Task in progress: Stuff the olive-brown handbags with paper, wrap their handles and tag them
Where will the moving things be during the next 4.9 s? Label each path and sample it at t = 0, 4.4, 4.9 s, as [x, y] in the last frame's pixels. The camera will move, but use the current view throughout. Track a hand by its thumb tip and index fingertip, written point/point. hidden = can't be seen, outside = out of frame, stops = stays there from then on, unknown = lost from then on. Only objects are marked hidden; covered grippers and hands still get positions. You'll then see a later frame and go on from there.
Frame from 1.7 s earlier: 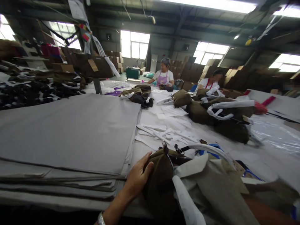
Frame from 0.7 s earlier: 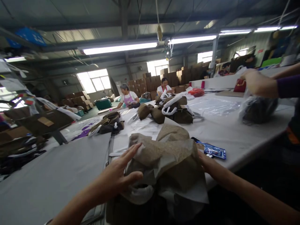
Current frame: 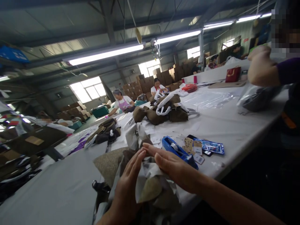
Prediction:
olive-brown handbag: [117, 203] [144, 198] [147, 183]
right hand: [156, 157]/[143, 149] [138, 180]/[141, 187] [129, 186]/[133, 196]

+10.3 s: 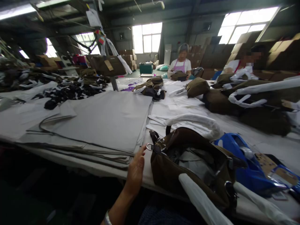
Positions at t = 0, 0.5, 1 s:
left hand: [143, 157]/[148, 148] [134, 148]/[134, 141] [127, 135]/[124, 138]

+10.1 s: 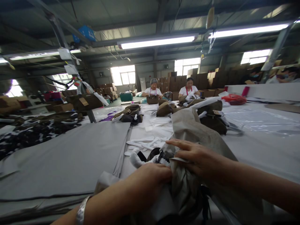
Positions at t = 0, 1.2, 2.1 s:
olive-brown handbag: [164, 200] [164, 190] [164, 173]
grey stuffing paper sheet: [192, 166] [184, 171] [190, 160]
right hand: [179, 162]/[175, 164] [182, 170]/[167, 150] [183, 153]/[183, 156]

